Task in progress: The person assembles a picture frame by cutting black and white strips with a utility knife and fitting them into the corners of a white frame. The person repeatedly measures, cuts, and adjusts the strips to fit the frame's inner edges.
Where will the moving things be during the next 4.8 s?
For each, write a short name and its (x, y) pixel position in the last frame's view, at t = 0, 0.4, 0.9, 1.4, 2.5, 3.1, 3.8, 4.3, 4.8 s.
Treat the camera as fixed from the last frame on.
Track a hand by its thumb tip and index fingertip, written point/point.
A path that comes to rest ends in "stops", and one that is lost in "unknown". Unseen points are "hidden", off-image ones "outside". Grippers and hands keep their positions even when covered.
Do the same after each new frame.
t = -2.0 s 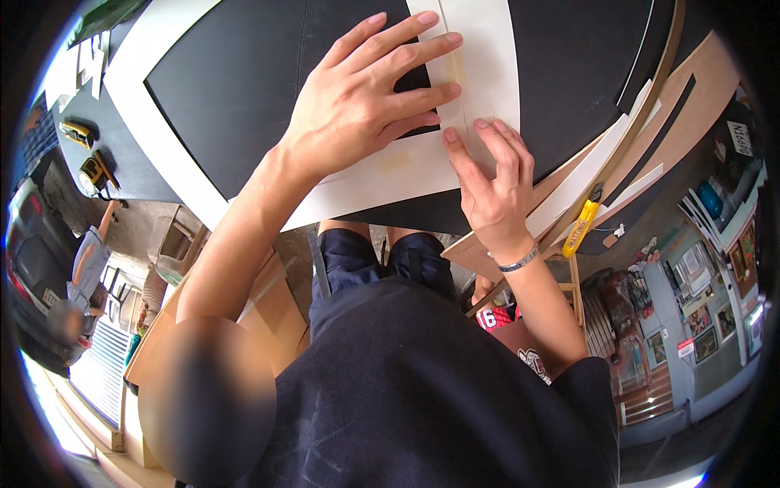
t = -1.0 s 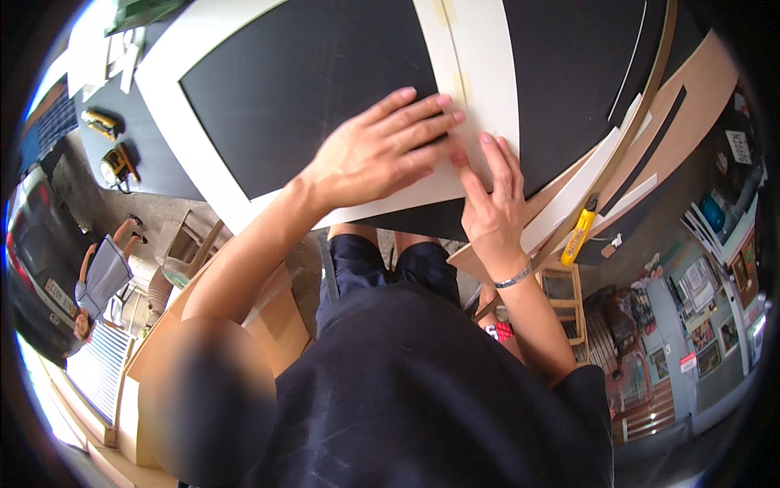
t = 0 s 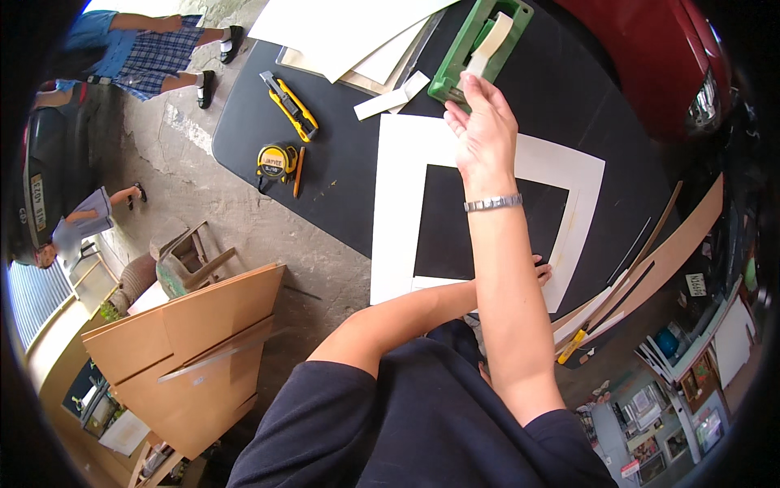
small piece of masking tape: (472, 73) (467, 123) (557, 292) (549, 276) (549, 277) (548, 283) (546, 282) stops
left hand: (524, 283)/(528, 279) (527, 301)/(534, 295) (520, 292)/(532, 289) (522, 289)/(535, 288) (523, 290)/(534, 288) (521, 289)/(534, 288) (518, 292)/(523, 289) stops
right hand: (466, 76)/(460, 83) (464, 121)/(466, 125) (561, 292)/(562, 287) (549, 282)/(551, 276) (547, 280)/(561, 274) (552, 284)/(553, 288) (550, 284)/(556, 284) (551, 282)/(556, 281) (544, 280)/(553, 281)

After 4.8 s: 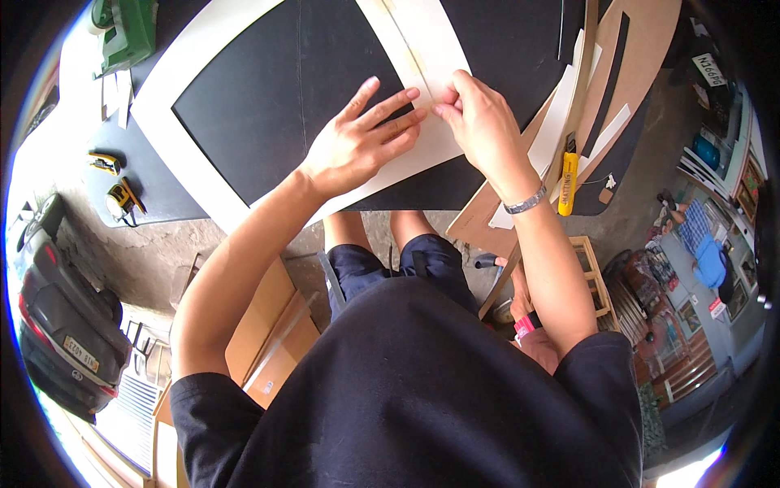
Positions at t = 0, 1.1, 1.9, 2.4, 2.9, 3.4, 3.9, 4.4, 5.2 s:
white mat board frame: (292, 95) (194, 193) (538, 6) (642, 254) (579, 241) (380, 87) (343, 86) (329, 80) (329, 80)
black mat strip: (611, 85) (611, 85) (611, 85) (611, 85) (611, 85) (616, 79) (622, 73) (608, 55) (537, 185)
left hand: (395, 142)/(414, 128) (186, 400)/(172, 395) (64, 327)/(54, 298) (152, 242)/(143, 179) (167, 160)/(170, 120) (191, 126)/(196, 115) (221, 127)/(208, 104) (305, 153)/(304, 135) (494, 152)/(484, 152)
right hand: (435, 105)/(453, 97) (623, 93)/(598, 96) (725, 324)/(738, 282) (669, 450)/(695, 420) outside/(678, 447) (585, 180)/(599, 151) (587, 130)/(594, 130) (586, 115)/(590, 119) (520, 237)/(516, 211)

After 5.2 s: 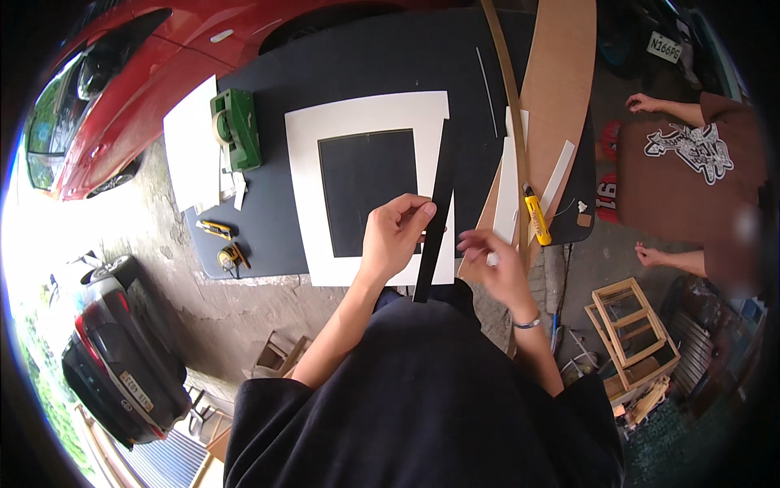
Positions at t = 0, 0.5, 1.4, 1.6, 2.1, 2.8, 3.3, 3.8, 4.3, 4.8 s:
black mat strip: (436, 210) (423, 210) (396, 189) (429, 210) (463, 209) (468, 204) (470, 196) stops
yellow utility knife: (536, 216) (536, 216) (536, 216) (536, 208) (522, 287) (478, 319) (479, 319) (472, 317) stops
long brass straightedge: (520, 159) (520, 159) (520, 159) (520, 159) (520, 159) (509, 212) stops
left hand: (429, 205)/(432, 207) (418, 199)/(416, 190) (411, 185)/(412, 175) (451, 214)/(462, 208) (468, 217)/(480, 204) (465, 215)/(479, 202) (499, 207)/(507, 165) (500, 208)/(515, 162) (501, 208)/(515, 158) unknown
right hand: (470, 248)/(468, 236) (428, 280)/(425, 284) (439, 261)/(443, 253) (538, 222)/(549, 211) (516, 285)/(529, 280) (468, 309)/(480, 308) (469, 308)/(482, 307) (462, 303)/(475, 307) stops

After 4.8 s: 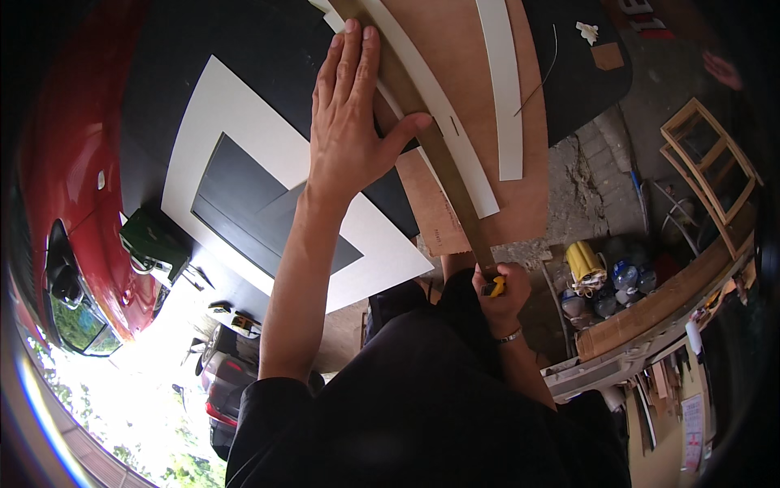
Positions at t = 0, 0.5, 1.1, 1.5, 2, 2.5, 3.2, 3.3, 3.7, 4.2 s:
yellow utility knife: (495, 285) (489, 281) (484, 277) (530, 236) (455, 141) (463, 161) (462, 147) (463, 147) (485, 169) (504, 81)
long brass straightedge: (431, 138) (430, 140) (430, 138) (433, 147) (437, 151) stops
right hand: (479, 269)/(495, 269) (474, 265)/(493, 258) (473, 258)/(490, 249) (518, 231)/(531, 206) (455, 142)/(454, 100) (462, 163)/(456, 119) (459, 148)/(452, 107) (459, 150)/(452, 107) (476, 169)/(474, 131) (499, 146)/(545, 105)

